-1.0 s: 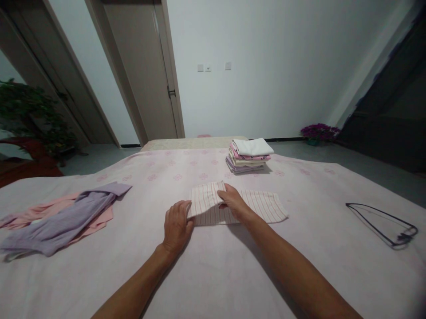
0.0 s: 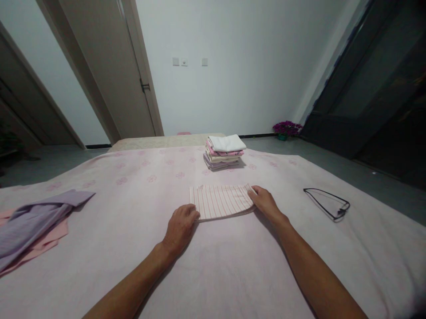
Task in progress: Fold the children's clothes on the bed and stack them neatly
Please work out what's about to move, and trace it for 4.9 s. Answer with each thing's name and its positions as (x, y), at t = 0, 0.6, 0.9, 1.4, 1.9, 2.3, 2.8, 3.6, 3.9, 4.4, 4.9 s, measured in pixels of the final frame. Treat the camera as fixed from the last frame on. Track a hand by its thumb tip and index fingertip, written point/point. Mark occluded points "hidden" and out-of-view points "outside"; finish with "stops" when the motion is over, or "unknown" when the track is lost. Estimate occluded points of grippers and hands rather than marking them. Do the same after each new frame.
cream and pink striped children's pants: (222, 201) (221, 201) (220, 201) (196, 198) (179, 204) (175, 204) (175, 204) (175, 204) (175, 204) (172, 204) (189, 201)
left hand: (194, 219)/(198, 216) (190, 219)/(194, 218) (194, 196)/(189, 193) (171, 189)/(170, 193) (171, 204)/(174, 196) (178, 209)/(177, 195) (178, 209)/(177, 194) (171, 208)/(169, 195) (159, 204)/(154, 193) (153, 204)/(152, 205) (188, 190)/(188, 186)

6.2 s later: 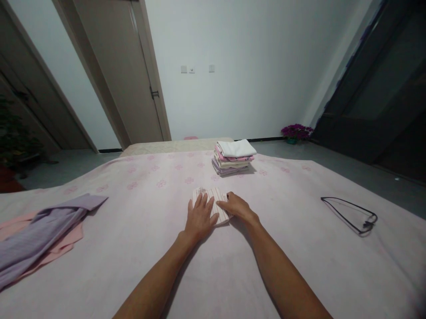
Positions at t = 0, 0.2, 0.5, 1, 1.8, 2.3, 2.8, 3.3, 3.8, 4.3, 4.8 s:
cream and pink striped children's pants: (213, 202) (210, 207) (196, 191) (200, 171) (203, 170) stops
lavender ribbed children's pants: (39, 236) (39, 236) (39, 236) (39, 236) (39, 236) (39, 236) (39, 236) (19, 250) (140, 216) (167, 216) (191, 206)
left hand: (216, 215)/(214, 199) (202, 213)/(202, 198) (168, 208)/(166, 198) (171, 209)/(171, 199) (173, 209)/(175, 201) (172, 209)/(175, 202) (133, 207)/(135, 197) (61, 222)/(58, 222) (130, 181)/(132, 171) (142, 217)/(147, 215) (141, 219)/(148, 215)
right hand: (219, 202)/(225, 199) (218, 203)/(222, 193) (206, 181)/(205, 173) (207, 167)/(208, 165) (191, 181)/(198, 170) (202, 187)/(206, 175) (209, 208)/(209, 197) (210, 207)/(209, 197) (214, 204)/(211, 199) (207, 214)/(210, 214) (234, 180)/(231, 182)

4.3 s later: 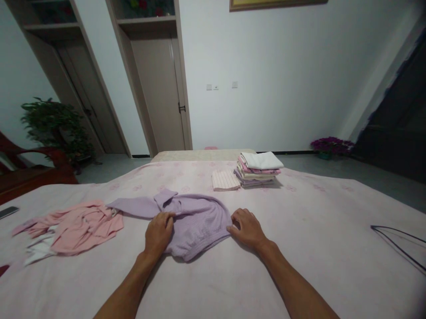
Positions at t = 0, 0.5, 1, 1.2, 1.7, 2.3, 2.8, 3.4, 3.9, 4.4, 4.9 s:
lavender ribbed children's pants: (190, 222) (214, 215) (225, 218) (223, 217) (226, 216) (247, 250) (247, 246) (244, 241) (243, 239) (237, 238) (237, 240)
left hand: (171, 218)/(175, 217) (172, 219)/(177, 217) (182, 229)/(185, 221) (174, 222)/(177, 221) (176, 220)/(176, 220) (180, 205)/(177, 207) (188, 194)/(187, 194) (177, 191)/(176, 191) (175, 196)/(171, 191) (164, 218)/(168, 226) (164, 238)/(160, 241)
right hand: (231, 225)/(234, 225) (261, 193)/(257, 194) (263, 212)/(263, 206) (265, 210)/(261, 202) (269, 210)/(264, 203) (291, 213)/(291, 217) (282, 208)/(281, 205) (279, 197)/(282, 203) (276, 199)/(280, 202) (287, 217)/(290, 218) (288, 221)/(293, 220)

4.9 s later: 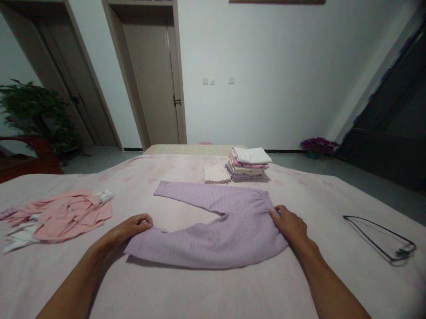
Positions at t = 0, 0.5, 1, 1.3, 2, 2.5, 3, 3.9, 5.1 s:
left hand: (152, 224)/(149, 228) (131, 250)/(135, 244) (200, 254)/(208, 240) (202, 274)/(211, 240) (198, 258)/(200, 264) (197, 266)/(202, 254) (203, 269)/(199, 271) (199, 261)/(212, 245) (177, 191)/(175, 183)
right hand: (271, 210)/(276, 210) (274, 213)/(280, 213) (245, 218)/(247, 204) (247, 219)/(249, 205) (245, 261)/(238, 251) (248, 244)/(240, 246) (242, 252)/(235, 250) (229, 228)/(225, 213) (249, 199)/(249, 190)

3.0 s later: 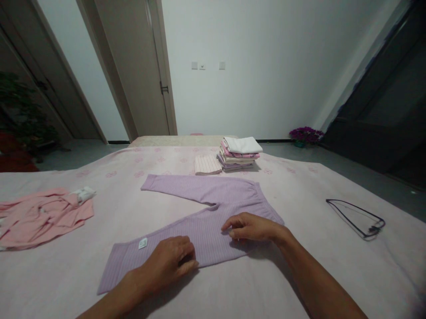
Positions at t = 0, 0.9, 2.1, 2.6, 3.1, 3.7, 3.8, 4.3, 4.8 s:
lavender ribbed children's pants: (212, 222) (213, 220) (213, 220) (214, 218) (207, 222) (203, 232) (202, 233) (200, 236) (195, 199)
left hand: (193, 262)/(190, 264) (190, 253)/(203, 237) (166, 184)/(165, 176) (154, 179)/(155, 174) (137, 188)/(138, 187) (98, 274)/(106, 271) (97, 275)/(107, 273) (121, 252)/(110, 259) (124, 203)/(120, 203)
right hand: (233, 242)/(226, 240) (220, 219)/(216, 204) (240, 189)/(241, 180) (250, 183)/(251, 177) (260, 186)/(257, 183) (281, 211)/(279, 210) (284, 215)/(280, 215) (265, 203)/(271, 207) (260, 184)/(263, 183)

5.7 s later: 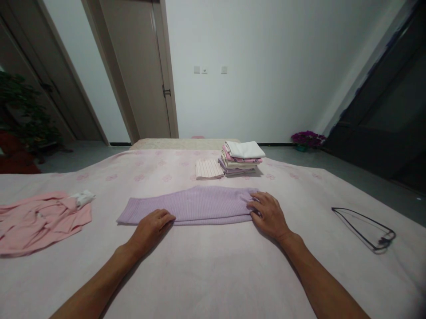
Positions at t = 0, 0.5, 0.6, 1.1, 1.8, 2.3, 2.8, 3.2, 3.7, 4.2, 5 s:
left hand: (171, 221)/(175, 220) (167, 221)/(169, 221) (165, 222)/(168, 222) (167, 226)/(169, 228) (196, 185)/(195, 186) (204, 185)/(198, 194) (209, 186)/(203, 191) (214, 188)/(206, 193) (209, 188)/(207, 187) (218, 206)/(219, 195) unknown
right hand: (256, 213)/(249, 208) (254, 210)/(248, 207) (255, 210)/(249, 208) (258, 217)/(252, 220) (250, 207)/(245, 197) (249, 207)/(245, 198) (249, 207)/(245, 198) (249, 207)/(245, 198) (250, 207)/(245, 198) (268, 200)/(262, 200) (255, 201)/(256, 202)

